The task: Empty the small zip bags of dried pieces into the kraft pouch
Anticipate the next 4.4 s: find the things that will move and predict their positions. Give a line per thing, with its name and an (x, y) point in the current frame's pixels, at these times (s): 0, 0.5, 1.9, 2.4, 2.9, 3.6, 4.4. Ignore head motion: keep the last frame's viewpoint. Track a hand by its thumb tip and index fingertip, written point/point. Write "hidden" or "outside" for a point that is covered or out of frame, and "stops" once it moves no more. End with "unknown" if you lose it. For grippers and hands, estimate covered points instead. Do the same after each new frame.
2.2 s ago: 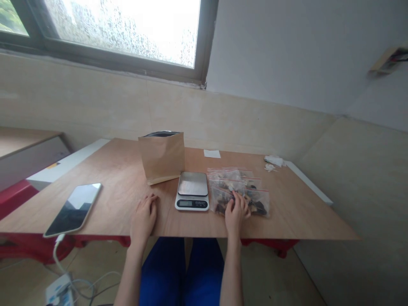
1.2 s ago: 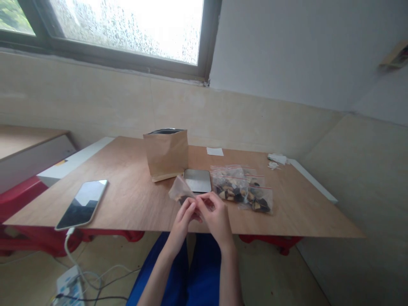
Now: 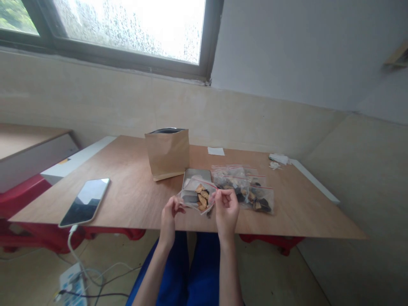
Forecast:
small clear zip bag: (198, 196) (183, 195) (181, 188) (179, 190) (175, 185) (171, 180) (170, 181)
handful of dried pieces: hidden hidden hidden hidden (177, 183) (177, 124) (175, 134)
left hand: (173, 197)/(179, 208) (168, 195)/(182, 188) (175, 186)/(177, 182) (173, 187)/(176, 185) unknown
right hand: (219, 191)/(220, 197) (200, 192)/(201, 188) (177, 189)/(172, 185) (175, 191)/(170, 189) (179, 178)/(171, 181) (181, 119)/(176, 121) (174, 133)/(171, 134)

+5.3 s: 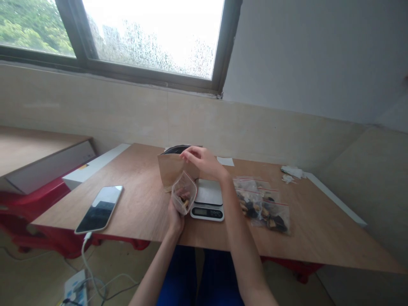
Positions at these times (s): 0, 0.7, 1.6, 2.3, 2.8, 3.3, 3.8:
handful of dried pieces: hidden hidden (184, 189) (189, 186) (184, 131) (182, 139) hidden
right hand: (184, 154)/(178, 158) (183, 213)/(175, 208) (182, 196)/(176, 190) (190, 195)/(185, 190) (185, 132)/(181, 128) (183, 142)/(180, 140) (179, 147)/(181, 145)

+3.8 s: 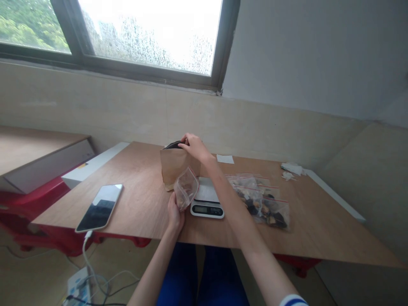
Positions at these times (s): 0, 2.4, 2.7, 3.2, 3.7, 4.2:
small clear zip bag: (186, 190) (189, 200) (191, 199) (184, 197) (185, 193) (185, 193)
handful of dried pieces: hidden hidden hidden (187, 191) (192, 151) (179, 135)
right hand: (178, 145)/(180, 143) (179, 216)/(182, 213) (182, 213)/(185, 210) (184, 197)/(178, 192) (190, 153)/(190, 145) (178, 137)/(173, 133)

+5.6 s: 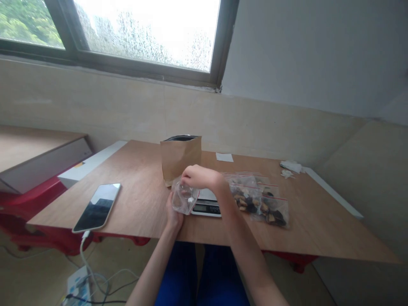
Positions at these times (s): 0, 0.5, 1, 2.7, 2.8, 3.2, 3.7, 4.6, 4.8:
small clear zip bag: (184, 196) (187, 195) (186, 195) hidden (191, 201) (197, 207) (188, 204) (171, 201) (171, 204)
small clear zip bag: (245, 200) (245, 200) (245, 200) (245, 200) (245, 200) (245, 200) (245, 200) (244, 202) (250, 209)

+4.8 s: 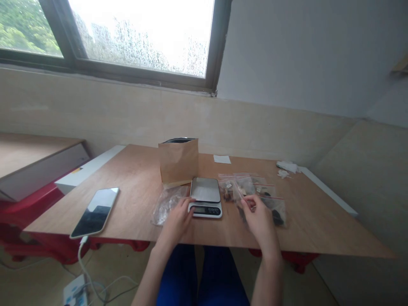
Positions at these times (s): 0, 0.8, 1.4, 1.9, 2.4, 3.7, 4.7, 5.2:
small clear zip bag: (245, 208) (206, 219) (209, 207) (198, 215) (204, 222) (193, 229) (187, 218) (184, 196)
handful of dried pieces: hidden hidden hidden hidden hidden (201, 226) (206, 208) (216, 202)
left hand: (193, 208)/(196, 203) (206, 211)/(204, 221) (186, 204)/(187, 218) (182, 203)/(193, 196) (196, 207)/(199, 201) (190, 207)/(200, 210) (181, 202)/(190, 197) (175, 188)/(183, 185)
right hand: (241, 200)/(241, 202) (204, 212)/(203, 217) (229, 200)/(230, 207) (216, 203)/(218, 200) (197, 218)/(202, 195) (192, 242)/(189, 218) (198, 209)/(202, 202) (212, 198)/(212, 196)

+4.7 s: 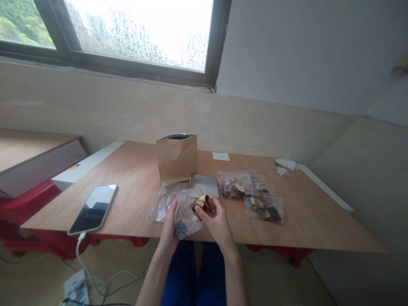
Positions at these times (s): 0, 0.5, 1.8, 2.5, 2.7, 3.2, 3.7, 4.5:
small clear zip bag: (186, 215) (182, 194) (183, 195) (183, 196) (184, 196) (182, 195) (182, 195) (178, 195)
handful of dried pieces: (205, 205) (214, 199) (181, 133) (181, 138) (176, 137) (178, 138) (180, 138) hidden
left hand: (180, 199)/(188, 194) (174, 185)/(182, 182) (171, 190)/(178, 191) (171, 191)/(177, 191) (171, 191)/(176, 190) (170, 191)/(176, 190) (170, 190)/(176, 189) (167, 187)/(177, 185)
right hand: (196, 206)/(200, 199) (210, 195)/(211, 193) (174, 138)/(178, 132) (182, 141)/(176, 137) (183, 140)/(177, 140) (172, 143)/(176, 139) (177, 138)/(176, 134) (182, 201)/(178, 197)

